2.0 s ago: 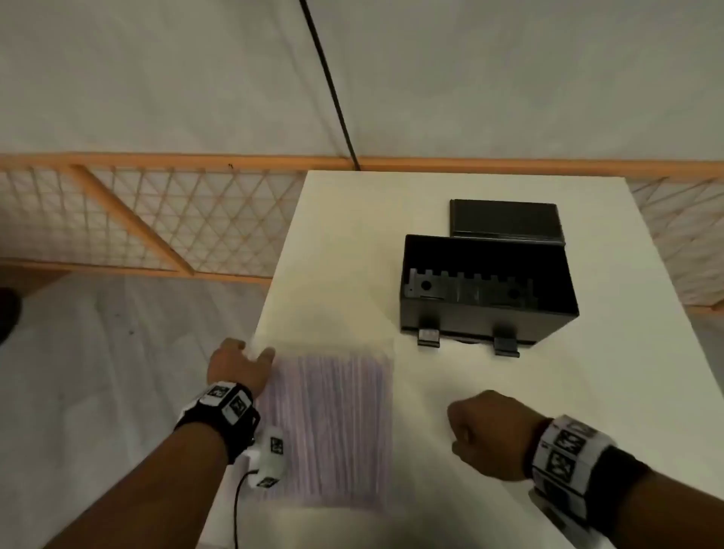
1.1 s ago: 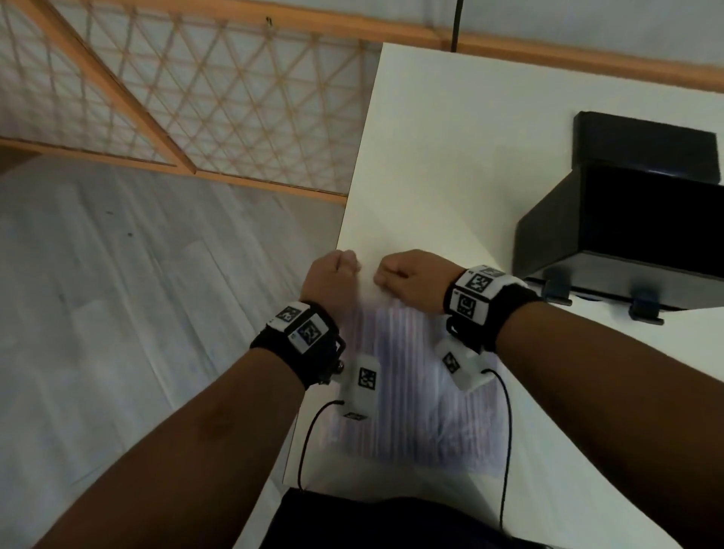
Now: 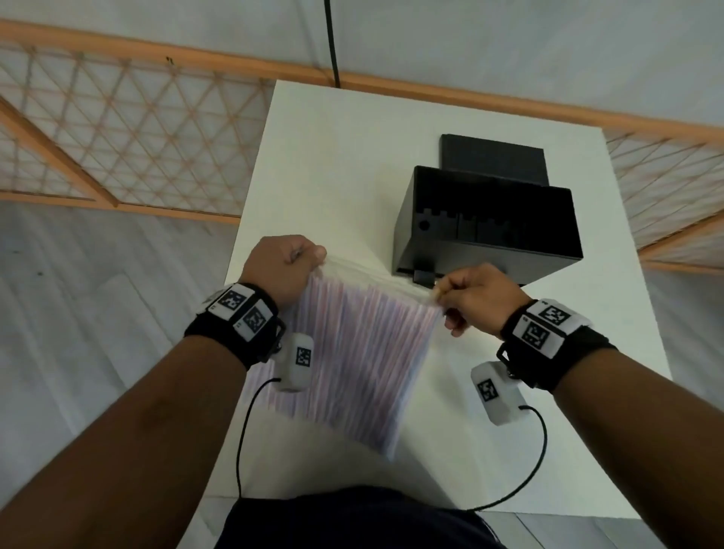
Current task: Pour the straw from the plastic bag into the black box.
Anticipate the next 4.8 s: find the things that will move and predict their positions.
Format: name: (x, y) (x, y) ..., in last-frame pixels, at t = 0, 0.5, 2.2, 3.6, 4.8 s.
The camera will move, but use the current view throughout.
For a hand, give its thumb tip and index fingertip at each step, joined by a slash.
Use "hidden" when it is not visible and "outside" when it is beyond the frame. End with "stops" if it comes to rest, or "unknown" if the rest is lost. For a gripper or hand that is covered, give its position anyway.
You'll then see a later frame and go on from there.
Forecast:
clear plastic bag: (348, 353) (341, 297) (349, 246) (534, 95) (488, 143)
bunch of pink and blue striped straws: (348, 360) (344, 305) (345, 243) (516, 109) (473, 176)
left hand: (321, 247)/(321, 266) (211, 227)/(252, 245) (315, 184)/(361, 200) (501, 190)/(469, 138) (469, 204)/(455, 163)
right hand: (446, 301)/(439, 309) (425, 273)/(405, 261) (372, 176)/(334, 211) (506, 186)/(537, 88) (482, 208)/(497, 131)

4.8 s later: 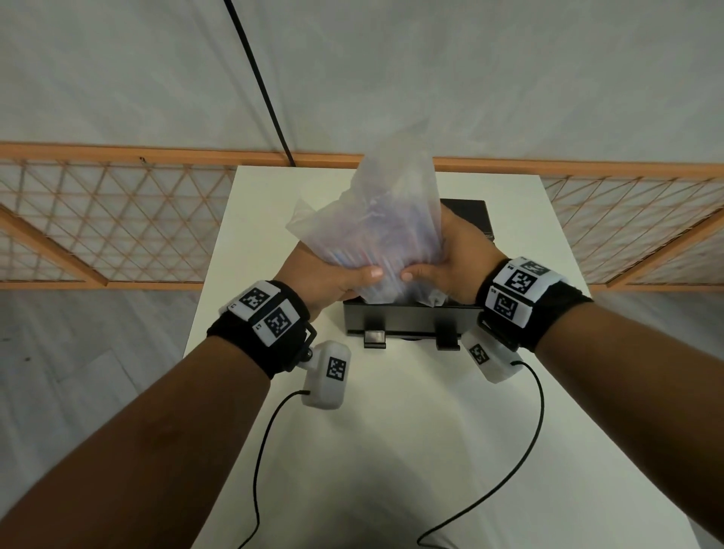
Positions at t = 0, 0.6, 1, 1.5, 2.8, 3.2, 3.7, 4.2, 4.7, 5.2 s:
clear plastic bag: (379, 226) (359, 231) (359, 221) (359, 216) (357, 102) (328, 121) (337, 160) (318, 152) (320, 143) (292, 106)
bunch of pink and blue striped straws: (385, 249) (370, 249) (373, 258) (380, 262) (384, 273) stops
left hand: (382, 275)/(371, 237) (371, 251)/(359, 236) (311, 206)/(315, 211) (331, 203)/(328, 205) (308, 211)/(327, 211) (330, 230)/(331, 220) (338, 231)/(332, 226) (305, 205)/(300, 211) (284, 183)/(293, 202) (252, 145)/(263, 165)
right hand: (398, 276)/(403, 206) (375, 288)/(379, 242) (411, 222)/(416, 230) (409, 199)/(412, 215) (477, 81)/(479, 91) (449, 85)/(451, 93) (438, 128)/(443, 131) (422, 125)/(431, 131) (420, 112)/(432, 119) (437, 60)/(451, 70)

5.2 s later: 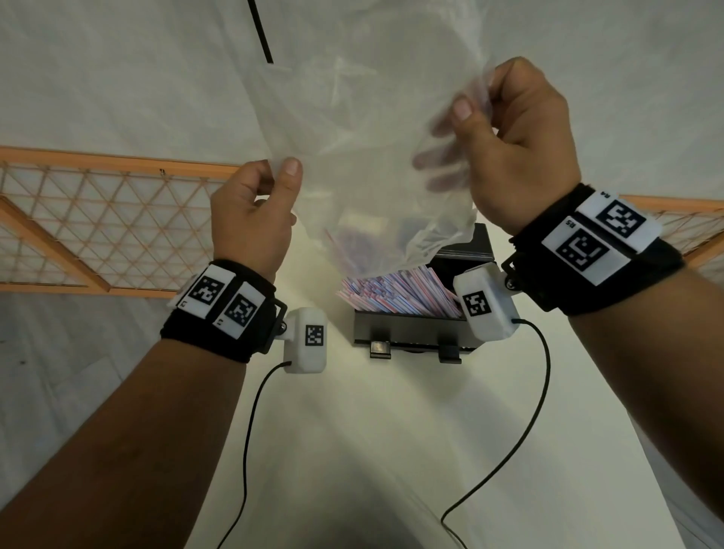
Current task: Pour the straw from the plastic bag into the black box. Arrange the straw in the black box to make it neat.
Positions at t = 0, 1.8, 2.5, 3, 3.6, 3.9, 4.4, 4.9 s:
clear plastic bag: (371, 136) (296, 325) (286, 346) stops
bunch of pink and blue striped straws: (394, 281) (384, 279) (377, 303) (375, 312) (380, 303) (383, 308) stops
open black box: (428, 308) (431, 306) (433, 327) (431, 341) stops
left hand: (289, 162)/(296, 180) (293, 310)/(277, 308) (323, 351)/(309, 332) (366, 368)/(343, 346) (388, 319)/(390, 345) (392, 316)/(381, 347) (358, 304)/(338, 332) (369, 308)/(365, 348)
right hand: (458, 101)/(471, 110) (439, 334)/(439, 317) (446, 351)/(441, 351) (407, 354)/(421, 357) (408, 343)/(395, 325) (430, 347)/(439, 336) (426, 339)/(418, 315) (428, 316)/(418, 297)

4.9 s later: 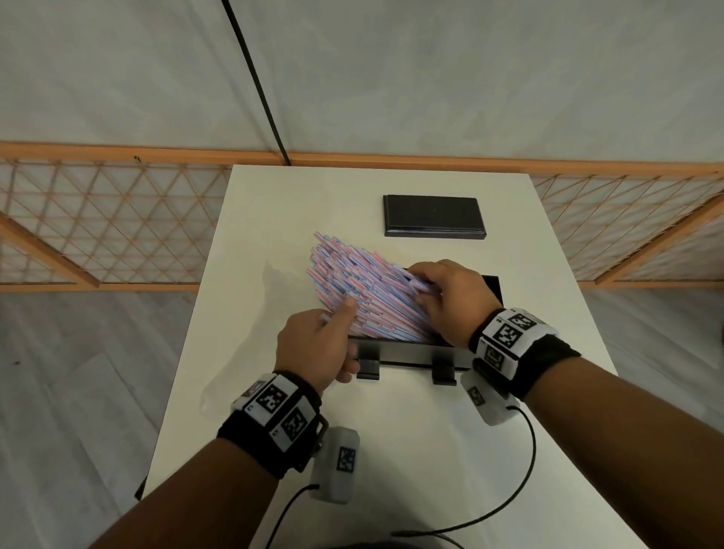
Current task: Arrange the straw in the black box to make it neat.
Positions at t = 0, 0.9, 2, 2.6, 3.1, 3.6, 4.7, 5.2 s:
left hand: (353, 292)/(352, 332) (352, 298)/(353, 336) (364, 306)/(366, 337) (360, 302)/(363, 334) (367, 297)/(388, 330) (340, 270)/(317, 299) (369, 285)/(363, 324) (337, 282)/(340, 321)
right hand: (417, 296)/(406, 277) (404, 298)/(400, 284) (434, 328)/(443, 299) (430, 295)/(433, 282) (406, 325)/(393, 322) (410, 341)/(437, 341) (406, 324)/(410, 293) (412, 328)/(431, 333)

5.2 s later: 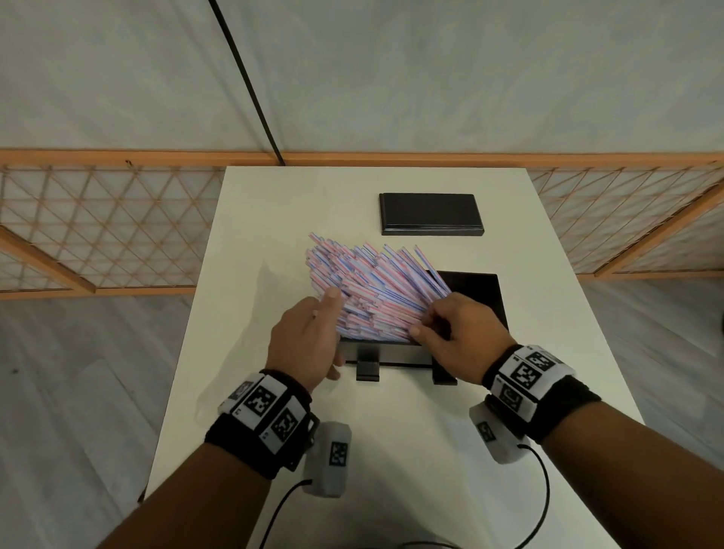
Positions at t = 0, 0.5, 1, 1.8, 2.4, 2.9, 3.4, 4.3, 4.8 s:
left hand: (333, 286)/(337, 324) (359, 290)/(371, 326) (376, 291)/(379, 329) (339, 291)/(330, 328) (352, 288)/(350, 325) (327, 266)/(317, 268) (338, 284)/(320, 285) (361, 282)/(355, 319) (350, 274)/(313, 271)
right hand: (411, 330)/(430, 334) (400, 336)/(404, 327) (394, 340)/(398, 324) (424, 368)/(422, 347) (378, 364)/(396, 348) (363, 346)/(380, 338) (372, 348)/(382, 312) (393, 348)/(405, 332) (373, 350)/(384, 334)

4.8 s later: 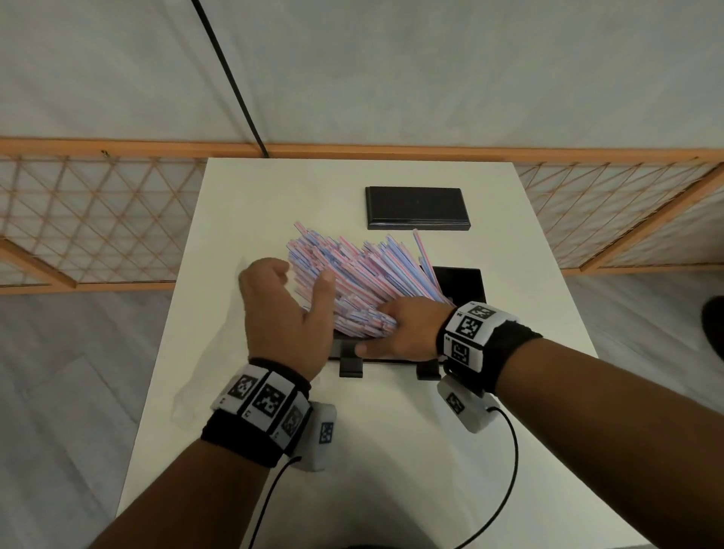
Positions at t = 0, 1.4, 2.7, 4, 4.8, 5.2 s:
bunch of pink and blue striped straws: (364, 283) (368, 283) (366, 286) (369, 306) (370, 301) (369, 299)
left hand: (329, 270)/(292, 266) (323, 270)/(324, 271) (303, 274)/(306, 273) (321, 329)/(313, 346) (330, 288)/(300, 298) (354, 299)/(305, 297)
right hand: (353, 347)/(366, 331) (360, 359)/(369, 331) (387, 353)/(406, 336) (388, 368)/(393, 369) (347, 367)/(365, 356) (369, 368)/(364, 340)

